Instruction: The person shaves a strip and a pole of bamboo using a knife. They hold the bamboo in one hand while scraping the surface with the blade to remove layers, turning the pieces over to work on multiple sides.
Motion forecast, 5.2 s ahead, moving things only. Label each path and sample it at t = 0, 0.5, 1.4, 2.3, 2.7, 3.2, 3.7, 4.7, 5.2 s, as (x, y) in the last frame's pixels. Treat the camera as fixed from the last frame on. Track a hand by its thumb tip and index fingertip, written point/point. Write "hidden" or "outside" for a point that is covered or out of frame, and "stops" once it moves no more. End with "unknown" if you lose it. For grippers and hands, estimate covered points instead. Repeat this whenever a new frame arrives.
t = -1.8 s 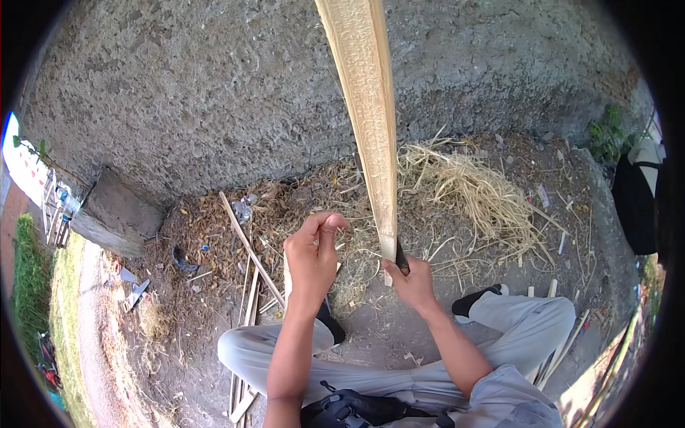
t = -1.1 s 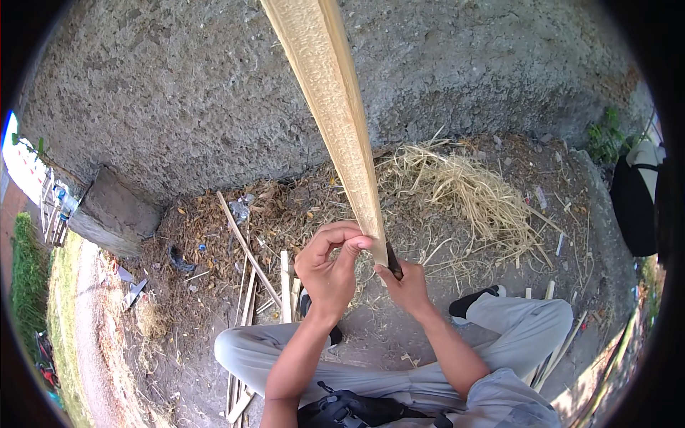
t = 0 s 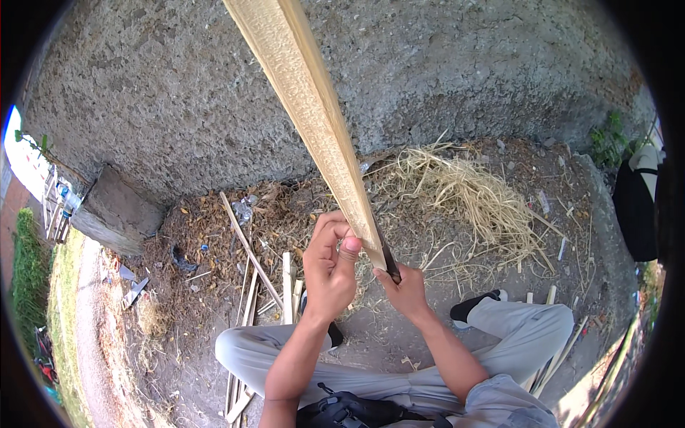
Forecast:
long flat bamboo strip: (324, 134) (272, 140) (206, 183) (443, 146) (505, 158) (476, 232) (409, 243) (321, 231) (300, 260)
knife with wooden handle: (390, 260) (365, 232) (353, 235) (418, 188) (451, 200) (480, 207) (472, 220) (415, 256) (391, 269)
left hand: (359, 236)/(360, 238) (331, 233)/(343, 228) (297, 232)/(315, 222) (246, 215)/(251, 222) (316, 226)/(310, 211) (375, 249)/(372, 232) (377, 249)/(377, 241) (248, 213)/(252, 204) (220, 220)/(229, 221)
right hand: (375, 271)/(383, 274) (369, 273)/(375, 270) (359, 275)/(363, 270) (409, 247)/(411, 262) (431, 241)/(423, 247) (464, 235)/(445, 231) (461, 236)/(451, 239) (427, 252)/(421, 268) (396, 265)/(394, 277)

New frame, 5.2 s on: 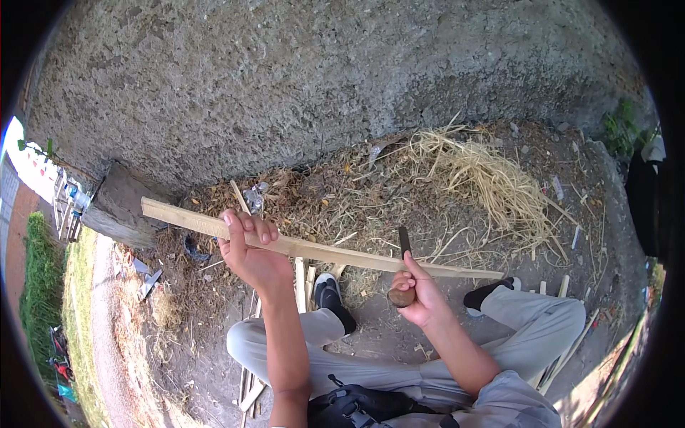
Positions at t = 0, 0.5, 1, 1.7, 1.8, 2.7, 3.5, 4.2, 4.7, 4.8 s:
long flat bamboo strip: (310, 250) (305, 244) (337, 245) (324, 173) (342, 165) (414, 176) (415, 182) (393, 187) (383, 191) (379, 186)
knife with wooden handle: (405, 257) (446, 302) (486, 266) (441, 183) (468, 144) (412, 187) (412, 170) (391, 189) (392, 206) (386, 200)
left hand: (226, 213)/(235, 214) (214, 207)/(220, 189) (232, 173)/(245, 125) (223, 8)/(257, 59) outside/(283, 55) outside/(376, 34) outside/(365, 32) outside/(341, 23) outside/(305, 39) outside/(295, 45)
right hand: (410, 253)/(408, 265) (443, 329)/(450, 332) (488, 297)/(485, 303) (477, 219)/(444, 231) (500, 192)/(458, 207) (437, 224)/(415, 247) (430, 220)/(411, 245) (409, 242)/(401, 265) (419, 265)/(407, 281) (408, 265)/(400, 278)

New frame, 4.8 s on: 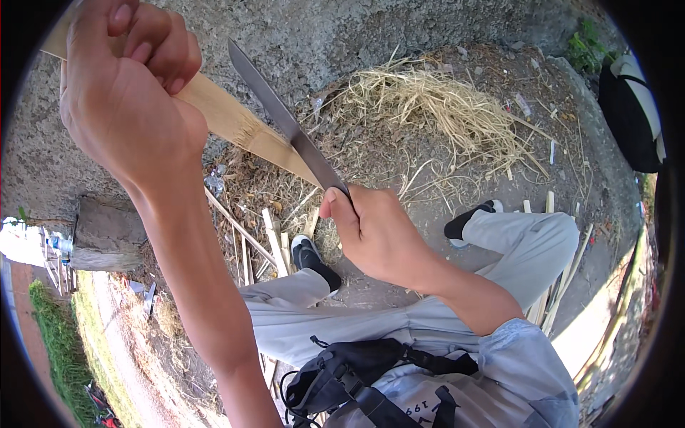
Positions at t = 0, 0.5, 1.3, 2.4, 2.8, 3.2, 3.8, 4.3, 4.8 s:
long flat bamboo strip: (238, 125) (218, 114) (216, 133) (200, 156) (196, 163) (199, 162) (228, 116) (234, 115) (238, 124)
knife with wooden handle: (301, 142) (265, 117) (287, 150) (292, 176) (279, 175) (341, 193) (311, 129) (343, 141) (326, 134)
left hand: (94, 3)/(115, 48) outside/(122, 36) (84, 17)/(106, 63) (58, 80)/(83, 110) (51, 95)/(75, 126) (41, 102)/(70, 133) unknown
right hand: (340, 203)/(342, 220) (303, 183)/(300, 197) (315, 205)/(325, 218) (319, 223)/(328, 232) (317, 221)/(325, 230) (358, 218)/(363, 229) (323, 138)/(324, 180) (358, 155)/(353, 197) (342, 174)/(345, 206)

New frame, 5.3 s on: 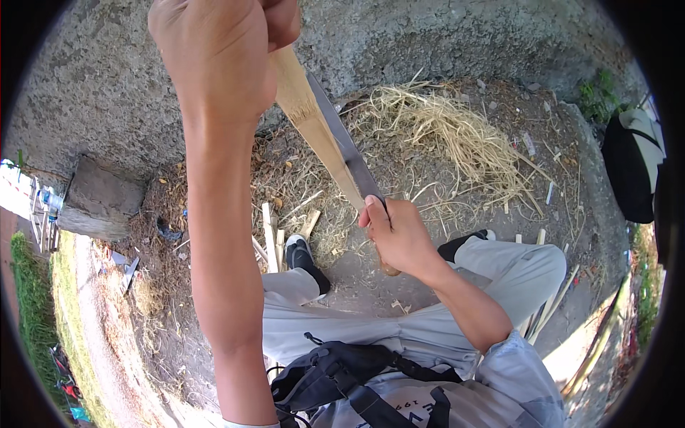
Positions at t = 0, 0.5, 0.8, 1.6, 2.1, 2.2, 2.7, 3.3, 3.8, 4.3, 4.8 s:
long flat bamboo strip: (303, 109) (303, 110) (299, 117) (278, 120) (273, 117) (275, 114) (295, 93) (307, 88) (300, 87) (318, 100) (289, 103)
knife with wooden handle: (356, 166) (346, 144) (361, 183) (359, 197) (360, 198) (361, 200) (390, 112) (363, 106) (364, 141) (333, 132) (328, 149)
right hand: (361, 188)/(360, 220) (371, 197)/(369, 221) (372, 210)/(373, 231) (369, 218)/(374, 234) (372, 230)/(374, 238) (371, 235)/(373, 244) (363, 167)/(383, 169) (352, 169)/(368, 167) (376, 176)/(364, 204) (347, 193)/(353, 213) (344, 202)/(346, 224)

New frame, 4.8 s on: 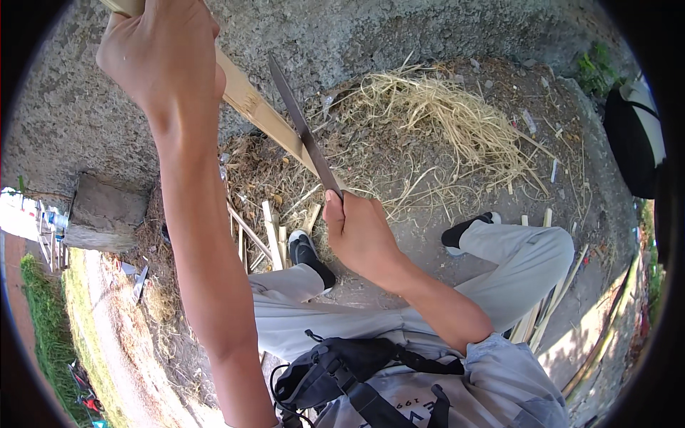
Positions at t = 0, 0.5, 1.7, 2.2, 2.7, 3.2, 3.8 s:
long flat bamboo strip: (252, 105) (263, 108) (256, 113) (266, 108) (250, 101) (244, 110) (226, 119)
knife with wooden handle: (310, 144) (311, 137) (354, 188) (320, 148) (323, 154) (306, 158) (322, 175)
left hand: outside outside outside outside outside/(151, 7) outside/(148, 11) outside/(128, 36)
right hand: (331, 197)/(335, 219) (328, 204)/(335, 223) (361, 209)/(362, 226) (338, 211)/(341, 228) (337, 207)/(337, 219) (333, 211)/(340, 225) (332, 213)/(340, 228)

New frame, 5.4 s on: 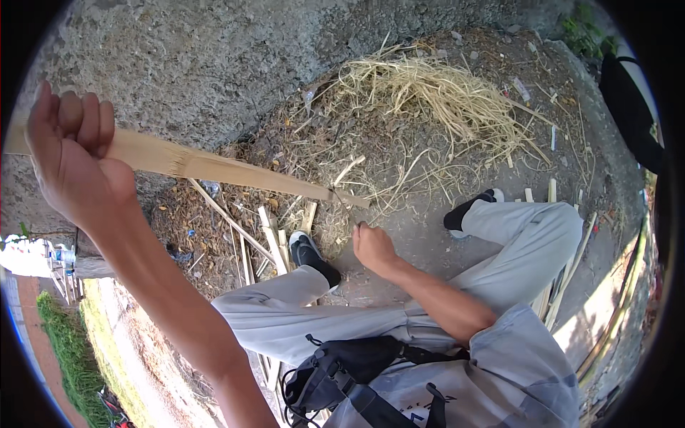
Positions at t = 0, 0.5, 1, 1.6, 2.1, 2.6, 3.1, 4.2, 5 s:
long flat bamboo strip: (182, 162) (190, 164) (191, 157) (181, 160) (191, 156) (188, 157) (187, 156) (155, 207) (169, 150)
knife with wooden handle: (342, 203) (348, 200) (358, 208) (359, 210) (364, 210) (365, 211) (378, 218) (387, 219) (345, 176)
left hand: (50, 81)/(57, 126) (46, 78)/(51, 138) (52, 61)/(53, 115) (55, 76)/(56, 127) (56, 67)/(56, 108) (60, 69)/(56, 121) (53, 74)/(63, 103) unknown
right hand: (345, 225)/(352, 233) (357, 222)/(365, 231) (360, 224)/(365, 232) (365, 228)/(368, 231) (371, 231)/(376, 234) (377, 235)/(381, 236) (388, 240)/(390, 240) (403, 244)/(404, 249) (373, 198)/(368, 197)

